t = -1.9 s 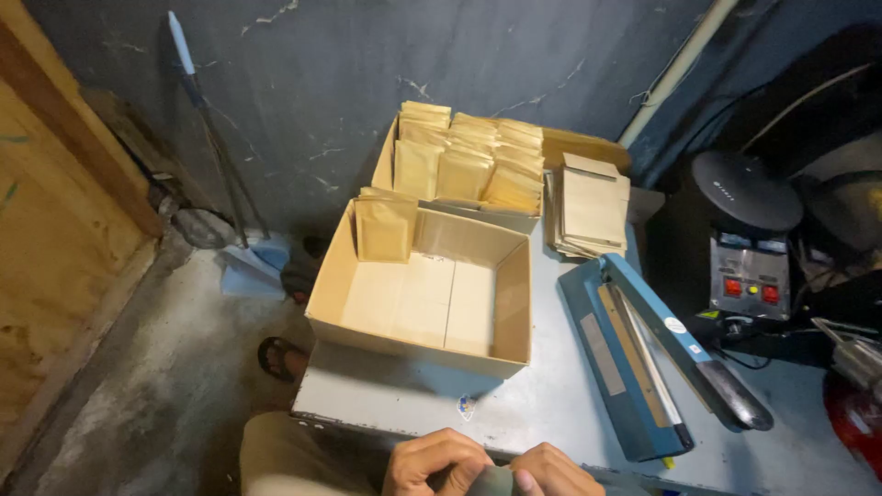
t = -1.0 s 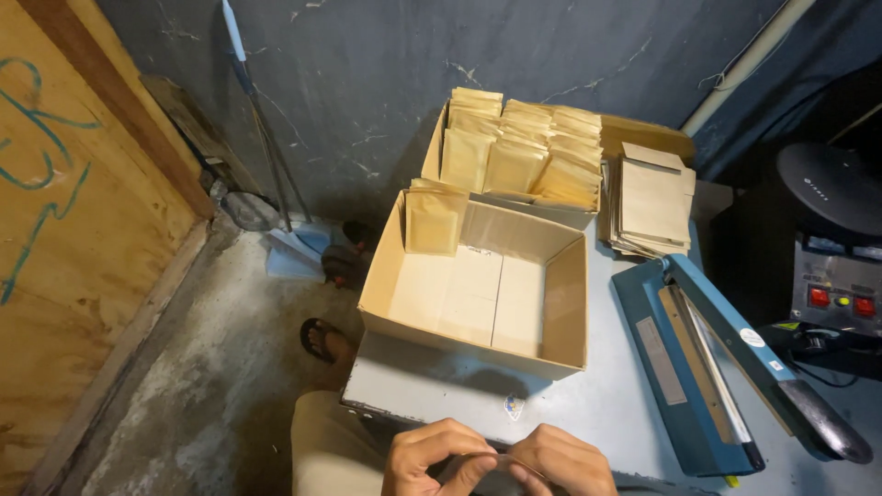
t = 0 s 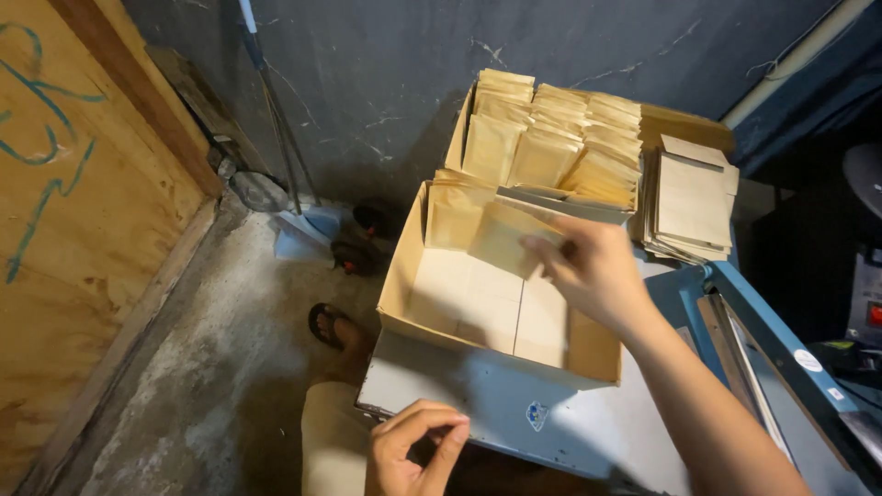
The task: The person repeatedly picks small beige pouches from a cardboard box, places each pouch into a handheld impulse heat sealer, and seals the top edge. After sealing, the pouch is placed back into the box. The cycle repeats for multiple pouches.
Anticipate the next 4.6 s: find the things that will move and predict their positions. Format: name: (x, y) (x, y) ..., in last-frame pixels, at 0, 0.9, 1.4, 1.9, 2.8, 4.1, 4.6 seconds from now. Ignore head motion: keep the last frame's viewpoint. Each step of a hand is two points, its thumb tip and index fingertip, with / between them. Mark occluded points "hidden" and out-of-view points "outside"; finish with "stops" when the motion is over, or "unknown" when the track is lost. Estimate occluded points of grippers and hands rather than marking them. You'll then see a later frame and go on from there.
small beige pouch: (514, 238) (456, 218) stops
small beige pouch: (492, 149) (492, 149) (492, 149) (492, 149) (492, 149) (500, 141) (567, 158)
left hand: (464, 425)/(469, 428) (470, 415)/(472, 421) (485, 441)/(486, 447) (446, 446)/(482, 427) (527, 469)/(542, 463) (511, 189)/(518, 191) (563, 141)/(561, 142)
right hand: (526, 240)/(543, 266) (469, 222)/(486, 232) (465, 252)/(503, 267) (566, 338)/(506, 305) (679, 465)/(643, 443) (640, 425)/(627, 415) (640, 424)/(624, 416)

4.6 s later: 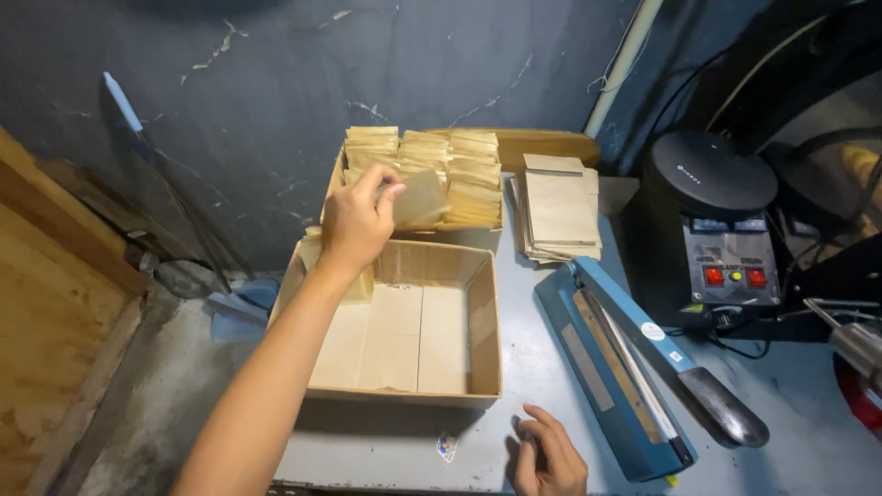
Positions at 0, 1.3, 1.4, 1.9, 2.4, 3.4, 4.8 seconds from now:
small beige pouch: (411, 200) (545, 457) (544, 464) (534, 487) outside outside (604, 411)
left hand: (396, 187)/(394, 188) (505, 442)/(509, 443) (508, 458)/(512, 449) outside/(526, 492) (533, 493)/outside outside (578, 409)/(589, 368)
right hand: (533, 435)/(518, 431) (590, 486)/(582, 484) (599, 477)/(589, 481) (585, 485)/(579, 489) outside outside (742, 394)/(753, 383)

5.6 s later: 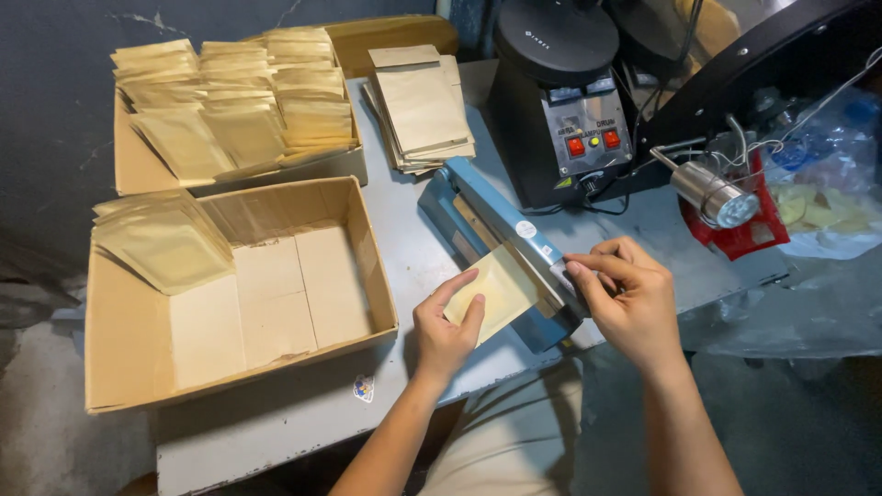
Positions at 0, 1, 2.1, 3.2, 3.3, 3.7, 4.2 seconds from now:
small beige pouch: (493, 293) (490, 294) (489, 295) (490, 298) (490, 299) (494, 328) (482, 394)
left hand: (479, 300)/(477, 272) (478, 299)/(474, 272) (475, 301)/(473, 273) (477, 304)/(474, 276) (477, 305)/(474, 277) (473, 341)/(452, 305) (484, 378)/(480, 375)
right hand: (574, 265)/(565, 257) (567, 270)/(561, 263) (563, 272)/(558, 270) (565, 276)/(558, 271) (567, 277)/(558, 269) (589, 334)/(615, 316) (509, 383)/(498, 381)

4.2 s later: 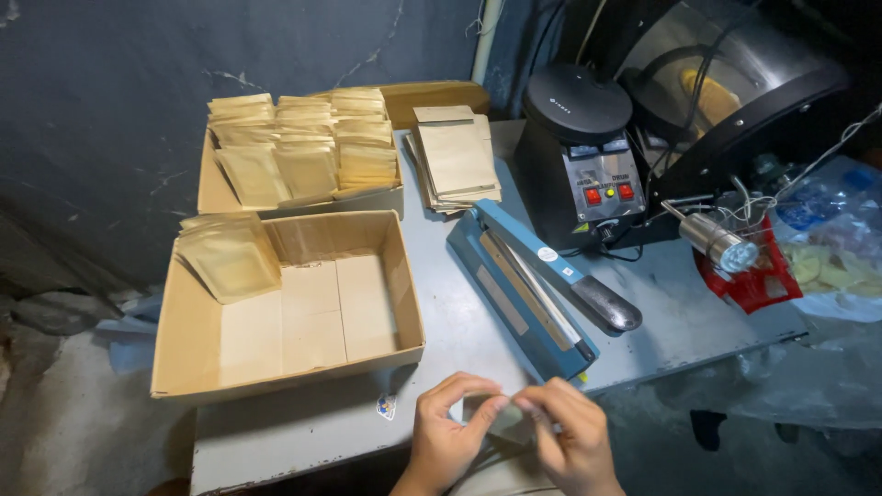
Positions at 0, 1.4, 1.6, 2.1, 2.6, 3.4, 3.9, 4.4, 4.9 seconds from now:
small beige pouch: (502, 413) (494, 400) (504, 401) (522, 400) (506, 321) stops
left hand: (505, 398)/(501, 396) (523, 437)/(528, 406) (542, 452)/(538, 416) (505, 405)/(506, 391) (489, 330)/(483, 322) stops
right hand: (527, 405)/(518, 403) (525, 426)/(518, 383) (545, 399)/(531, 387) (570, 388)/(572, 381) (620, 361)/(622, 349) (571, 300)/(566, 296) (571, 304)/(566, 302) stops

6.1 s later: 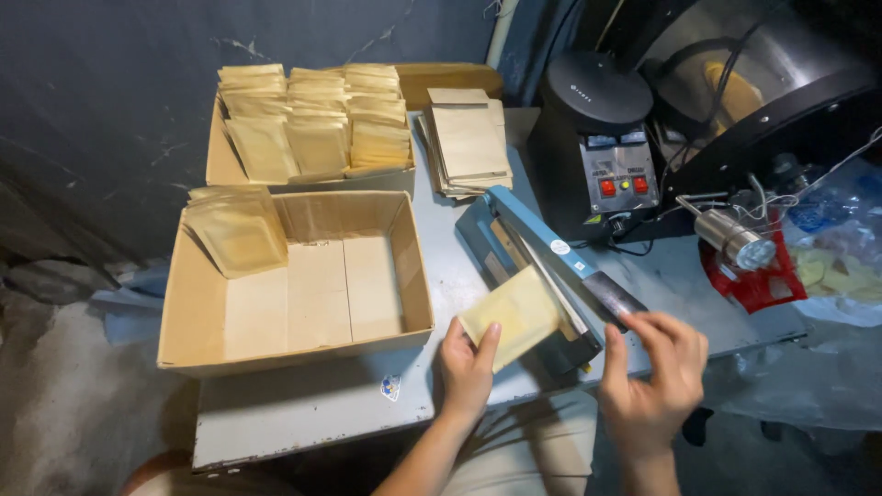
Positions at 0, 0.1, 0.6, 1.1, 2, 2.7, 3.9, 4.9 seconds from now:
small beige pouch: (511, 317) (527, 346) (478, 421) (450, 445) (442, 448) (376, 452) (240, 232) (249, 230)
left hand: (495, 326)/(490, 319) (504, 356)/(498, 343) (480, 430)/(463, 419) (435, 430)/(436, 432) (403, 448)/(413, 441) (370, 444)/(364, 447) (205, 240)/(232, 214) (220, 242)/(245, 175)
right hand: (614, 326)/(625, 319) (609, 361)/(626, 349) (520, 405)/(515, 411) (474, 417)/(471, 419) (449, 440)/(448, 429) (408, 432)/(383, 440) (414, 378)/(411, 373) (403, 368)/(412, 341)

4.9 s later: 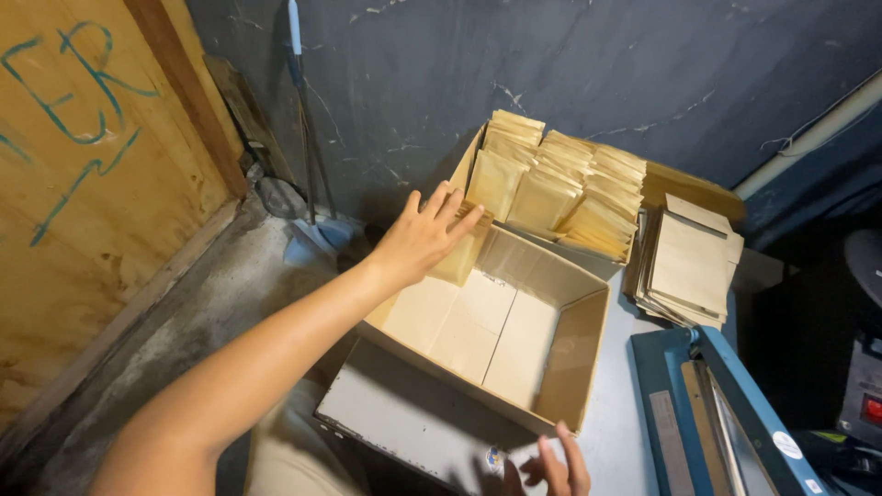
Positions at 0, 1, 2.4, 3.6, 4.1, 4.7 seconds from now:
small beige pouch: (495, 183) (498, 178) outside outside outside outside
left hand: (425, 248)/(479, 207) (497, 235)/(516, 214) outside/(571, 481) outside outside outside
right hand: (516, 456)/(545, 439) (526, 437)/(552, 426) outside outside outside outside

